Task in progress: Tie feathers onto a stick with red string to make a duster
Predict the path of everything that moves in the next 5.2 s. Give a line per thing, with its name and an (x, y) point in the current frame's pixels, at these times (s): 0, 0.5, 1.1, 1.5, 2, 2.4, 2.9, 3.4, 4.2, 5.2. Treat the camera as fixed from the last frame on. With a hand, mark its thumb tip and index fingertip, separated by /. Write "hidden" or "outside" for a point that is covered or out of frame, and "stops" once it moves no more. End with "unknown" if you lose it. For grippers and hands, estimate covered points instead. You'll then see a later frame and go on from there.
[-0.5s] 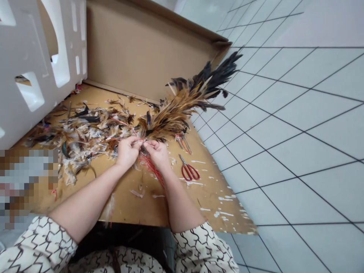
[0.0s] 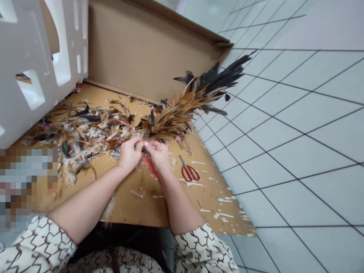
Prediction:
brown and black feather duster: (183, 105) (182, 95) (168, 80) (142, 70) (145, 76) (146, 73) (144, 74) (132, 68) (114, 63) (132, 79)
red binding string: (143, 142) (144, 141) (146, 139) (151, 133) (150, 138) (151, 139) (152, 140) (146, 139) (122, 124) (134, 134)
small tuft of brown feathers: hidden hidden hidden hidden hidden hidden hidden hidden (141, 109) (144, 117)
left hand: (142, 144)/(145, 144) (148, 140)/(145, 143) (137, 134)/(134, 135) (123, 127)/(123, 127) (124, 131)/(126, 127) (127, 132)/(129, 129) (127, 132)/(132, 128) (122, 125)/(122, 123) (116, 121)/(115, 121) (126, 126)/(125, 129)
right hand: (142, 142)/(145, 146) (142, 143)/(144, 146) (153, 143)/(153, 146) (176, 137)/(175, 141) (171, 144)/(172, 149) (170, 146)/(169, 150) (171, 148)/(170, 151) (168, 148)/(167, 152) (140, 111)/(136, 111) (146, 117)/(153, 120)

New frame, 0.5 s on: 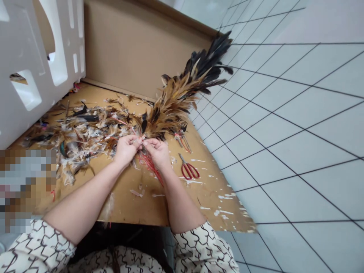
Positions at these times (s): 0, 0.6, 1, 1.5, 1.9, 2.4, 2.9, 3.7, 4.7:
brown and black feather duster: (179, 93) (165, 77) (139, 68) (142, 73) (143, 71) (141, 72) (128, 65) (110, 61) (129, 77)
red binding string: (142, 140) (145, 137) (149, 132) (149, 137) (150, 138) (151, 139) (144, 137) (120, 124) (132, 133)
small tuft of brown feathers: hidden hidden hidden hidden hidden hidden hidden (139, 107) (142, 116)
left hand: (146, 138)/(143, 142) (135, 133)/(132, 134) (121, 127)/(120, 126) (122, 130)/(124, 126) (125, 131)/(127, 128) (125, 131)/(130, 127) (120, 124)/(119, 122) (113, 120)/(112, 120) (124, 125)/(123, 128)
right hand: (141, 141)/(142, 144) (152, 141)/(151, 144) (175, 135)/(174, 139) (170, 142)/(171, 148) (169, 144)/(168, 149) (170, 146)/(169, 150) (167, 146)/(166, 150) (138, 109)/(134, 110) (143, 116)/(151, 118)

